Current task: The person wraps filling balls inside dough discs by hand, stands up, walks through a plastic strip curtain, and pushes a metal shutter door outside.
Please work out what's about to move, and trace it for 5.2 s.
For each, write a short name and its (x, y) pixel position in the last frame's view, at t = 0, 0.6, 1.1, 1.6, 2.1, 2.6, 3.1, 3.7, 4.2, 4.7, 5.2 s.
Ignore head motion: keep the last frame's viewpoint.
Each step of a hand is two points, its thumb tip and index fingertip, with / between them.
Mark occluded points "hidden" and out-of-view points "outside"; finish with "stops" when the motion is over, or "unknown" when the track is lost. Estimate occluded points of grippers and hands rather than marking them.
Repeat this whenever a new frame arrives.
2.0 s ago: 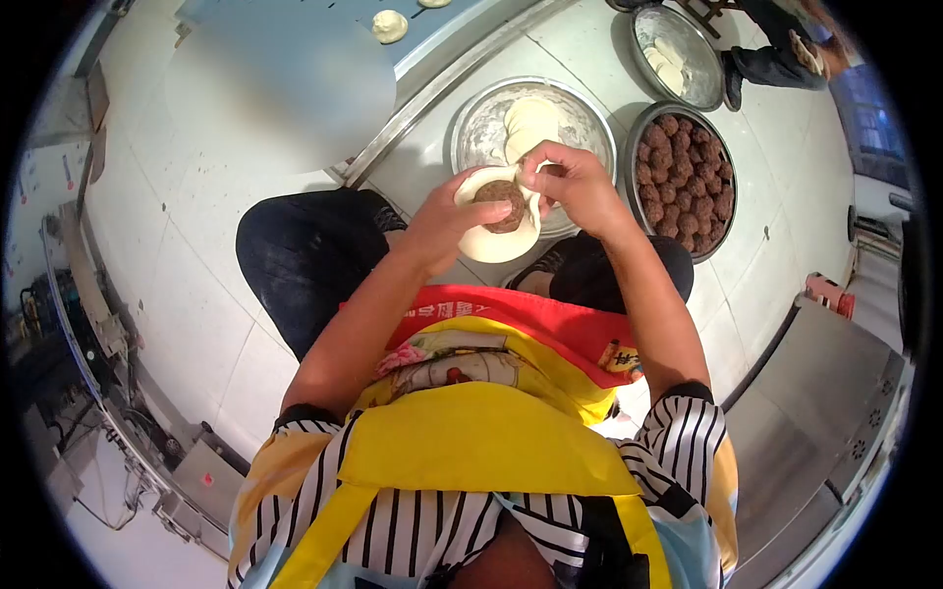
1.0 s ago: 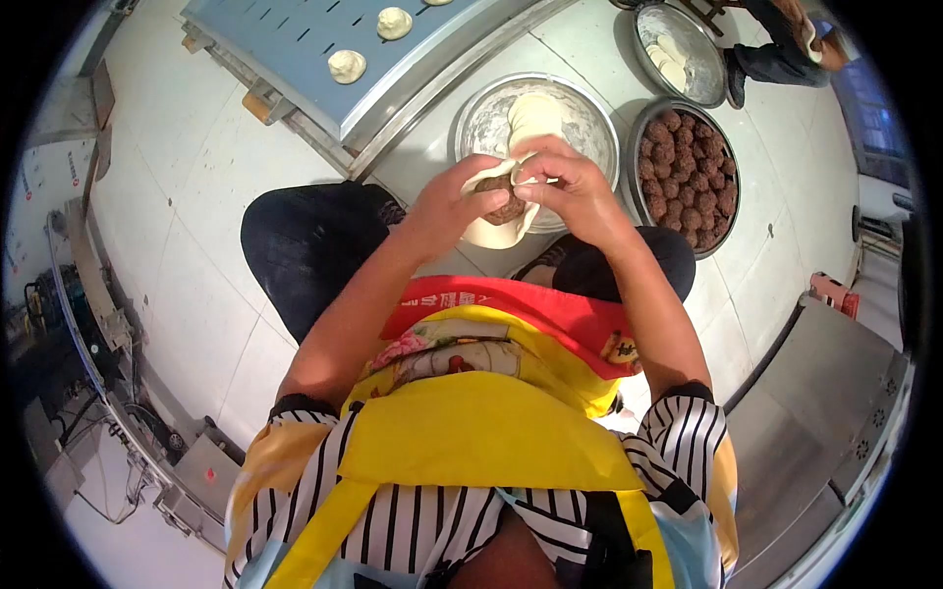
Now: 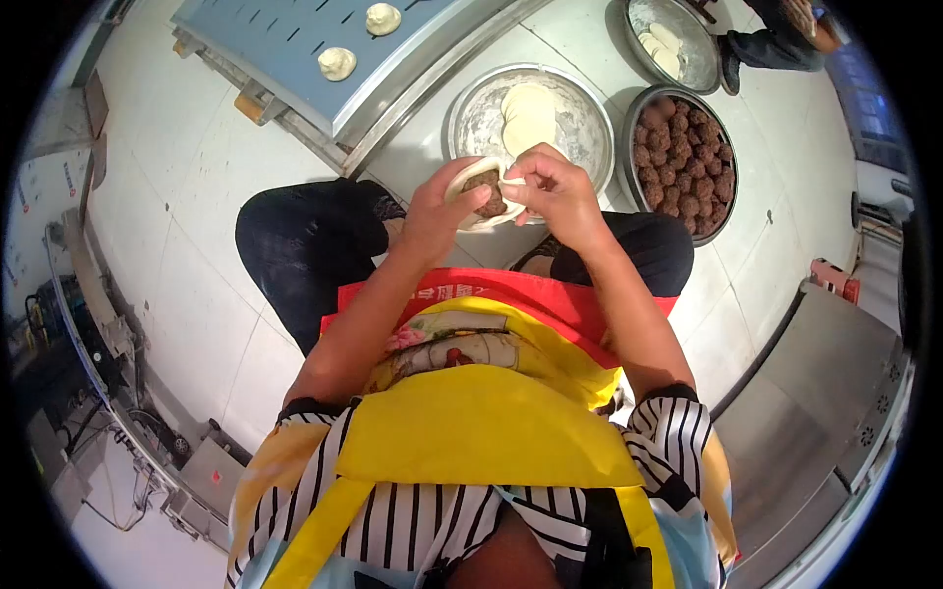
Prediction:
dough bun with brown filling: (486, 194) (489, 190) (490, 183) (497, 188) (489, 203) (484, 196) (481, 199) (475, 202) (462, 214) (465, 197) (481, 201)
left hand: (485, 190)/(486, 165) (488, 179)/(487, 162) (486, 170)/(493, 159) (489, 179)/(494, 168) (485, 187)/(490, 164) (445, 147)/(492, 159) (443, 132)/(495, 159) (434, 146)/(486, 158) (457, 137)/(487, 181) (444, 145)/(484, 171) (453, 132)/(496, 151)
right hand: (507, 187)/(510, 179) (501, 191)/(505, 185) (508, 180)/(512, 169) (508, 184)/(515, 177) (494, 200)/(501, 193) (491, 205)/(500, 198) (483, 207)/(491, 190) (477, 199)/(488, 190) (456, 228)/(457, 201) (463, 214)/(469, 155) (447, 206)/(464, 166)

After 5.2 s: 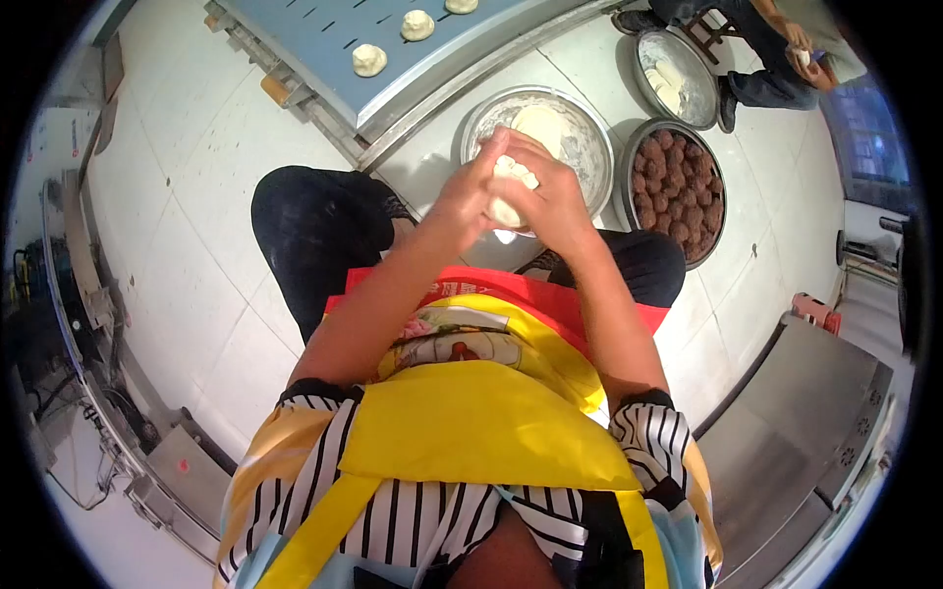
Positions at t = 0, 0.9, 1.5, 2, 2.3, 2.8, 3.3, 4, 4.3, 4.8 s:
dough bun with brown filling: (510, 190) (507, 188) (505, 188) (494, 206) (493, 199) (486, 186) (476, 208) (459, 187) (474, 185) (483, 147)
left hand: (494, 126)/(523, 152) (481, 132)/(516, 151) (480, 139)/(512, 153) (494, 153)/(514, 168) (501, 169)/(508, 161) (454, 140)/(491, 143) (456, 150)/(495, 163) (424, 132)/(470, 147) (440, 151)/(485, 151) (490, 169)/(493, 126)
right hand: (483, 188)/(498, 157) (475, 182)/(484, 147) (474, 187)/(482, 150) (477, 190)/(471, 160) (474, 185)/(462, 161) (457, 184)/(453, 150) (450, 190)/(448, 166) (468, 180)/(493, 171) (491, 167)/(505, 157) (525, 130)/(524, 134)

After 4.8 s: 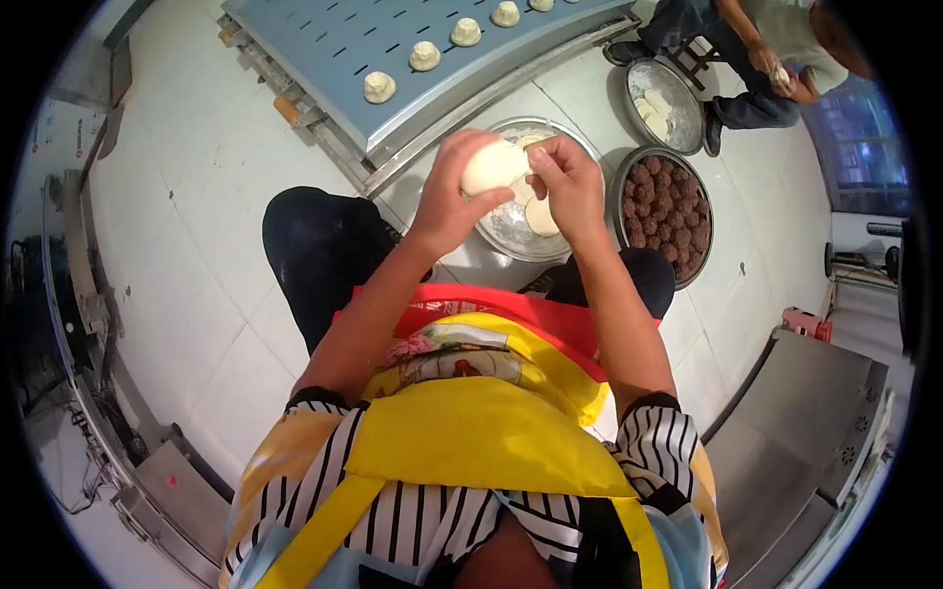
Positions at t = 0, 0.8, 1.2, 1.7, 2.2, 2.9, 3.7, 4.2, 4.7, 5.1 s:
dough bun with brown filling: (494, 168) (515, 181) (524, 176) (495, 182) (486, 184) (445, 182) (369, 163) (329, 82) (336, 58) (340, 61)
left hand: (500, 188)/(503, 149) (470, 144)/(526, 168) (479, 133)/(527, 157) (462, 132)/(512, 164) (446, 134)/(500, 161) (413, 139)/(472, 156) (342, 123)/(398, 127) (274, 96)/(312, 92) (260, 102)/(283, 96) (268, 102)/(288, 94)
right hand: (530, 154)/(529, 158) (508, 210)/(511, 156) (493, 192)/(522, 148) (474, 202)/(489, 161) (463, 192)/(478, 158) (420, 206)/(433, 154) (372, 185)/(346, 131) (335, 87)/(327, 63) (341, 63)/(330, 54) (353, 62)/(333, 59)

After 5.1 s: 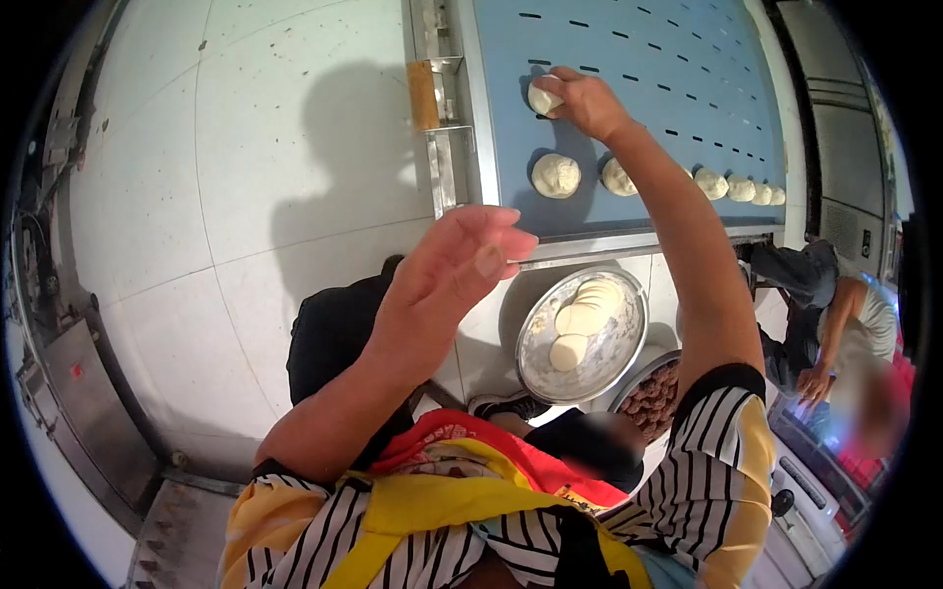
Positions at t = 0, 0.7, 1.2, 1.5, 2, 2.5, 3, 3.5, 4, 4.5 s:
round white dough disc: (569, 352) (569, 352) (569, 352) (569, 352) (575, 352) (635, 427) (623, 408) (621, 406) (620, 452) (589, 478)
brown filling ball: hidden hidden hidden hidden hidden hidden (636, 429) (638, 418) (633, 453) (594, 481)
left hand: (485, 242)/(512, 216) (513, 269)/(536, 247) (542, 263)/(567, 255) (589, 299)/(607, 292) (649, 344)/(641, 329) (629, 366)/(629, 375) (633, 386)/(635, 386) (627, 383)/(630, 385) (632, 421)/(643, 418) (594, 490)/(607, 455)
right hand: (556, 110)/(538, 80) (540, 107)/(536, 82) (622, 125)/(658, 79) (606, 339)/(608, 338) (583, 350)/(595, 340) (645, 421)/(646, 404) (626, 431)/(641, 417) (628, 428)/(645, 410) (618, 461)/(648, 438) (622, 447)/(613, 443)

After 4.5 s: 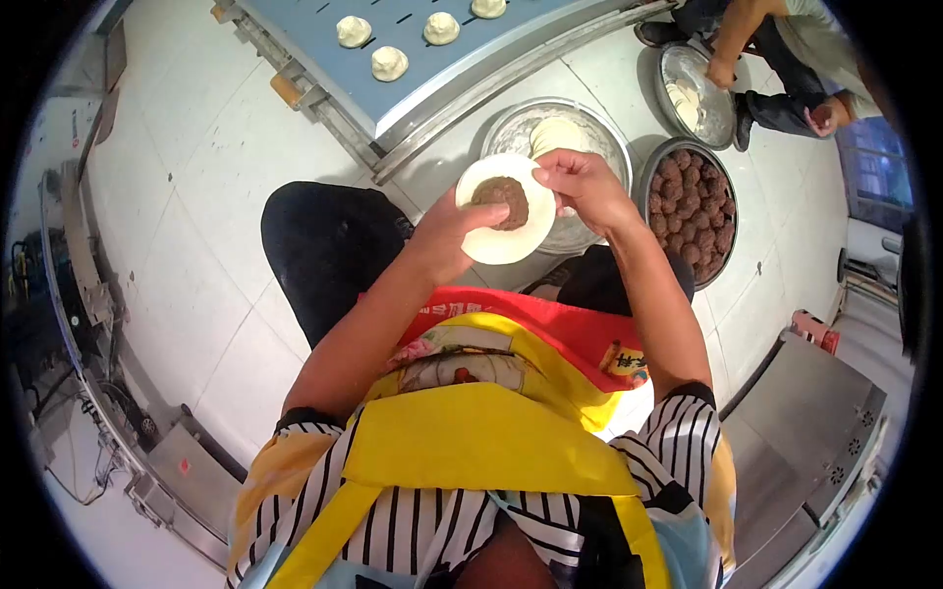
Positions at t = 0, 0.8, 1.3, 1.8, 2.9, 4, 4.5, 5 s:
left hand: (503, 209)/(510, 177) (511, 204)/(505, 175) (504, 204)/(503, 180) (498, 210)/(493, 187) (492, 201)/(492, 184) (495, 198)/(504, 185) (498, 202)/(504, 180) (488, 181)/(500, 172)
right hand: (538, 170)/(534, 178) (530, 185)/(532, 181) (526, 192)/(525, 190) (512, 206)/(515, 203) (506, 210)/(510, 206) (513, 216)/(514, 207) (507, 212)/(508, 204) (508, 202)/(509, 199)

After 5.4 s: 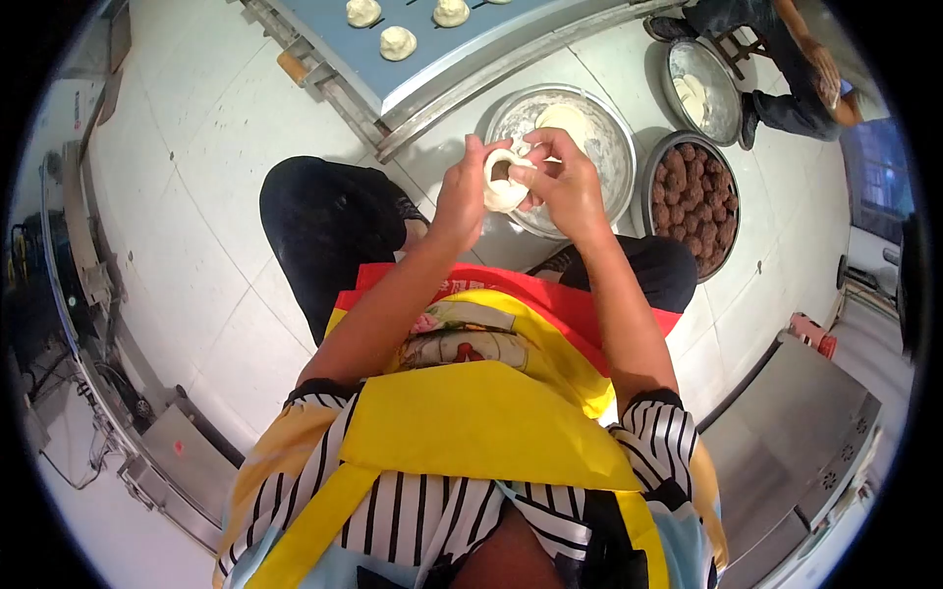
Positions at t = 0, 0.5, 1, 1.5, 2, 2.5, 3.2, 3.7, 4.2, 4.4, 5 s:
round white dough disc: (505, 180) (495, 187) (489, 193) (491, 200) (520, 199) (537, 205) (537, 201) (516, 214) (523, 192) (517, 212) (516, 207)
left hand: (466, 138)/(513, 148) (476, 125)/(514, 155) (481, 134)/(511, 172) (487, 128)/(515, 177) (518, 142)/(542, 179) (534, 136)/(556, 172) (519, 134)/(549, 159) (507, 153)/(535, 175) (496, 136)/(528, 150) (511, 151)/(536, 171) (507, 151)/(528, 163)
right hand: (517, 169)/(519, 163) (507, 174)/(510, 170) (493, 196)/(498, 187) (496, 193)/(504, 170) (498, 210)/(519, 163) (520, 190)/(517, 165) (510, 196)/(515, 160) (493, 205)/(496, 173) (500, 176)/(508, 144) (497, 196)/(486, 174) (495, 192)/(482, 183)

